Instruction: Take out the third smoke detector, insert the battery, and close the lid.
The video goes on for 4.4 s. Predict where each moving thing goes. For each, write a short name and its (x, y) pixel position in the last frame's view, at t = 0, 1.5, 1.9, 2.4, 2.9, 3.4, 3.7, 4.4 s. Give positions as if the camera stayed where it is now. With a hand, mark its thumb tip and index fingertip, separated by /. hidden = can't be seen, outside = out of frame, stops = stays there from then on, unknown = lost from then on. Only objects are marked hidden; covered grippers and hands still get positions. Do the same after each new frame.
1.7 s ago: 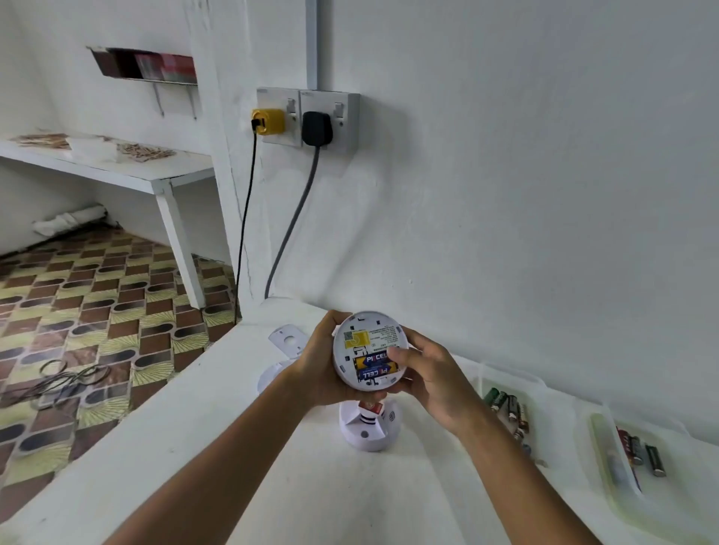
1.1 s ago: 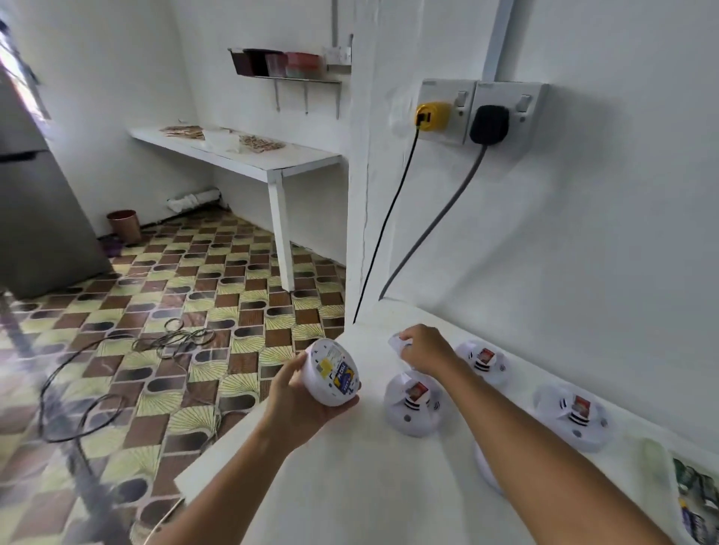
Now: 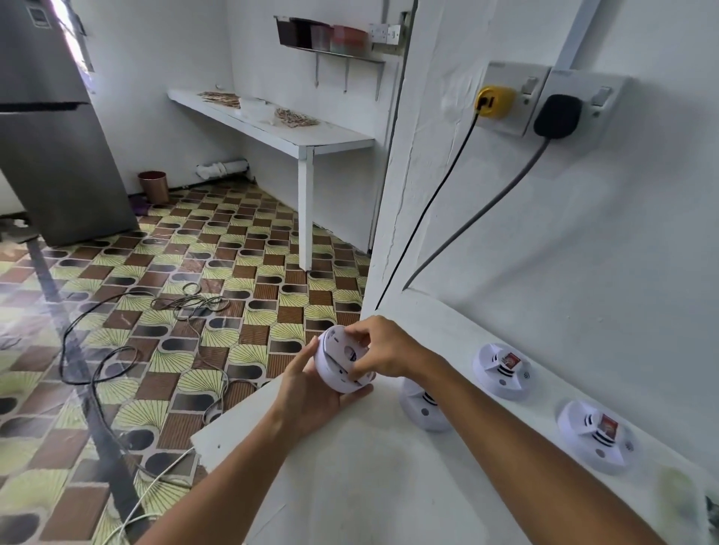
white round smoke detector: (343, 360) (344, 363) (346, 363) (346, 384) (352, 416) (353, 426) stops
white plastic detector lid: (349, 353) (348, 360) (351, 360) (360, 389) hidden hidden hidden hidden
left hand: (325, 339)/(363, 343) (337, 343)/(365, 343) (337, 343)/(362, 340) (361, 368)/(355, 346) (320, 404)/(309, 380) (322, 421)/(317, 398) stops
right hand: (347, 376)/(340, 338) (330, 358)/(337, 344) (332, 354)/(342, 343) (374, 357)/(349, 371) (368, 432)/(357, 389) (354, 464)/(362, 396) (357, 464)/(362, 398) (351, 461)/(362, 398)

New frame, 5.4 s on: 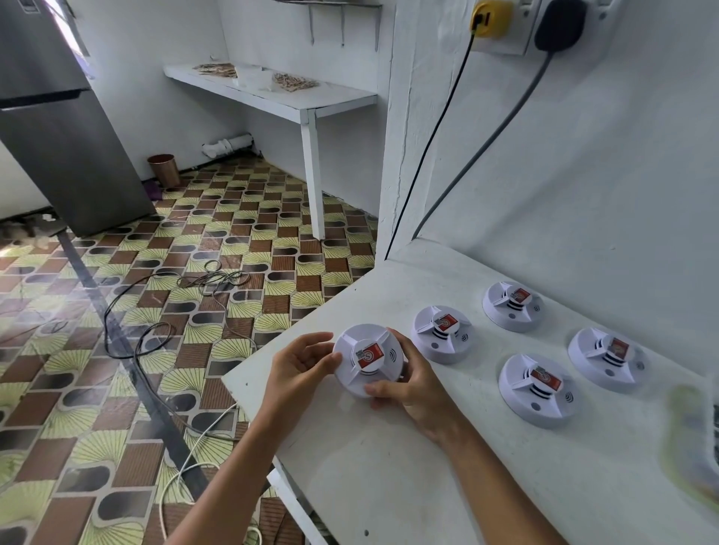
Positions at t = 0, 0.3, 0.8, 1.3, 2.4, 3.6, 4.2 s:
right hand: (365, 388)/(375, 335) (365, 389)/(373, 335) (366, 387)/(375, 336) (373, 360)/(376, 333) (365, 388)/(374, 337) (365, 387)/(375, 336) (365, 378)/(372, 336)

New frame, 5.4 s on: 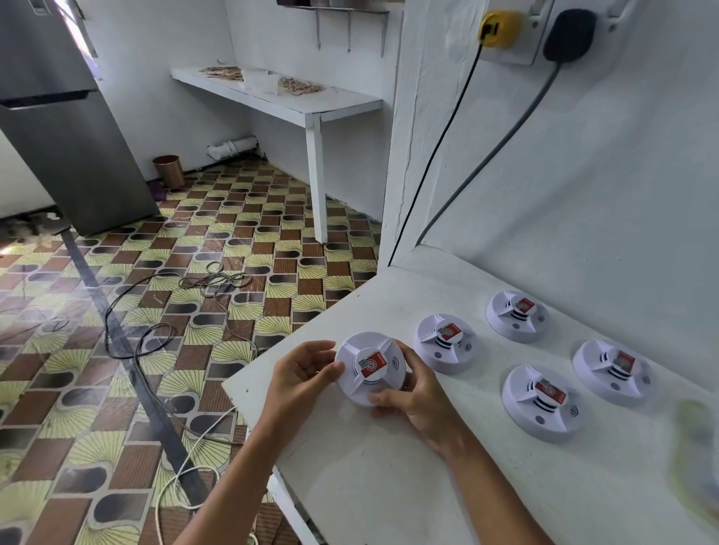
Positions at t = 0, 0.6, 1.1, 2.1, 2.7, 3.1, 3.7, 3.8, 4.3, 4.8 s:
white round smoke detector: (370, 369) (368, 367) (369, 367) (369, 365) (370, 365) (370, 364) (370, 363) (370, 363) (374, 368) (401, 367)
left hand: (339, 366)/(336, 348) (339, 364)/(336, 346) (339, 363)/(336, 346) (339, 363)/(337, 346) (338, 362)/(336, 347) (338, 362)/(337, 347) (338, 362)/(337, 347) (339, 361)/(337, 347) (340, 363)/(338, 350) (384, 357)/(362, 326)
right hand: (367, 396)/(376, 346) (406, 346)/(373, 341) (409, 346)/(377, 339) (408, 349)/(378, 341) (408, 349)/(379, 341) (407, 350)/(379, 341) (404, 349)/(378, 340) (405, 350)/(378, 340) (402, 348)/(376, 341) (427, 334)/(400, 336)

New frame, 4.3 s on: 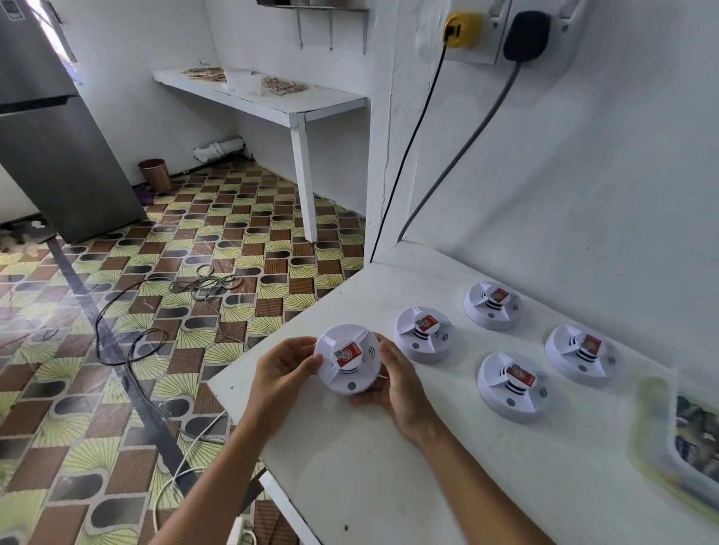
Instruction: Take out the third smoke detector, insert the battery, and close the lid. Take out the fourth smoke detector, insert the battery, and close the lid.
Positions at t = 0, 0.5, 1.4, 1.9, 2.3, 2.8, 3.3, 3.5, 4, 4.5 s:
white round smoke detector: (347, 358) (364, 349) (420, 270) stops
white round smoke detector: (493, 305) (493, 305) (484, 301) (487, 301) (488, 301) (510, 312) (485, 264) (474, 272) (471, 284) (464, 293)
white plastic detector lid: hidden hidden hidden hidden hidden hidden (496, 255) (483, 262) (480, 274) (473, 283)
left hand: (321, 357)/(319, 344) (360, 348)/(340, 321) (428, 293)/(421, 256) (427, 289)/(426, 249) (434, 292)/(440, 241) (519, 325)/(525, 292) (485, 241)/(516, 258) (479, 246)/(509, 267) (484, 259)/(495, 285) (480, 265)/(490, 289)
right hand: (378, 340)/(355, 335) (401, 326)/(376, 329) (470, 312)/(491, 289) (470, 309)/(490, 287) (470, 306)/(498, 283) (539, 298)/(556, 284) (475, 284)/(511, 264) (464, 293)/(500, 271) (460, 306)/(496, 281) (452, 318)/(485, 283)

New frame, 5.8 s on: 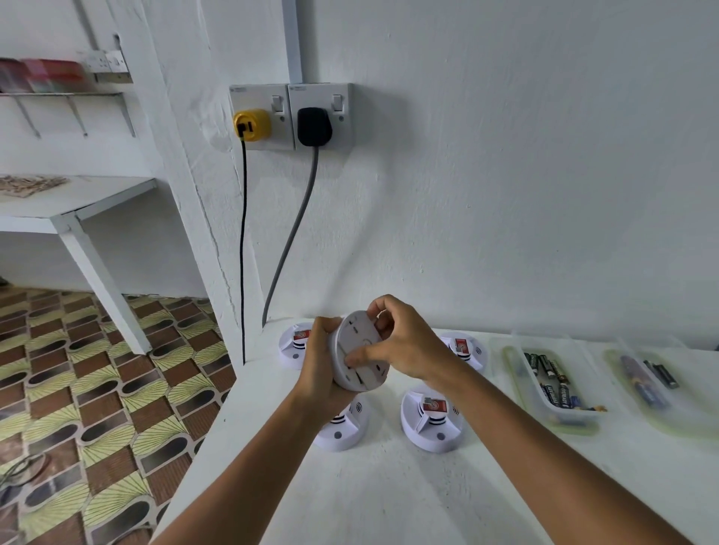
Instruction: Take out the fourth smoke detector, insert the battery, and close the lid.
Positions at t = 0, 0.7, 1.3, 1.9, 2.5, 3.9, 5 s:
white round smoke detector: (358, 352) (351, 351) (346, 343) (318, 334) (484, 330) (674, 328) (637, 339)
white plastic detector lid: (363, 349) (364, 347) (360, 339) (377, 350) (372, 356) stops
black AA battery: hidden hidden hidden (327, 339) (492, 336) (669, 341) hidden
black AA battery: hidden hidden hidden (328, 346) (536, 344) hidden outside
left hand: (343, 321)/(382, 325) (347, 321)/(368, 337) (342, 316)/(364, 331) (305, 308)/(329, 316) (469, 305)/(493, 313) (683, 311)/(660, 298) (624, 316)/(645, 328)
right hand: (344, 362)/(362, 321) (347, 351)/(361, 313) (347, 341)/(346, 305) (367, 346)/(377, 339) (509, 336)/(504, 326) (686, 337)/(691, 330) (662, 351)/(644, 337)

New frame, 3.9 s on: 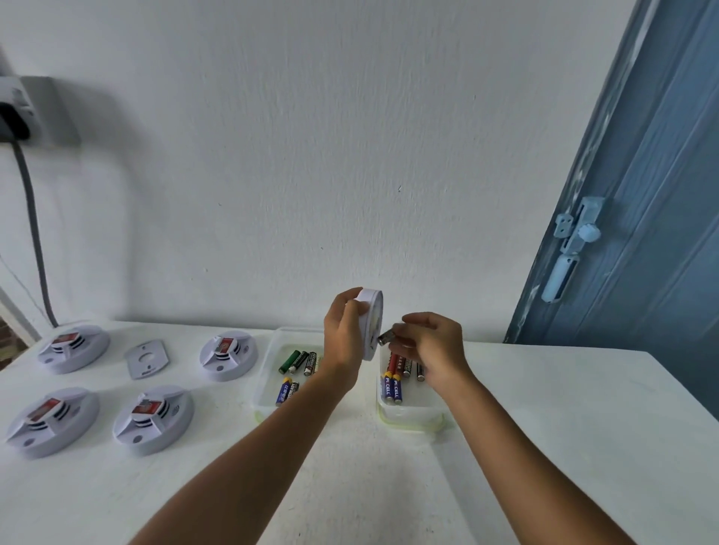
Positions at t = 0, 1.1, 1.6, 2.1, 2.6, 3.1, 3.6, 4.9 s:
white round smoke detector: (368, 324) (349, 335) (343, 330) (333, 336) (266, 329) (239, 333) stops
black AA battery: (386, 336) hidden hidden (406, 389) stops
black AA battery: hidden (359, 340) (369, 336) (415, 389) (403, 389) (389, 388) stops
black AA battery: hidden hidden hidden hidden (289, 394) (286, 389) (271, 350) (246, 341)
left hand: (364, 307)/(372, 293) (339, 312)/(359, 324) (335, 305)/(349, 317) (320, 313)/(339, 321) (246, 307)/(274, 308) (218, 310)/(244, 314) (213, 312)/(244, 317) (216, 313)/(249, 314)
right hand: (396, 331)/(403, 324) (356, 346)/(351, 333) (368, 328)/(365, 327) (418, 363)/(412, 364) (317, 351)/(307, 355) (293, 390)/(297, 377) (278, 353)/(277, 342) (263, 336)/(271, 328)

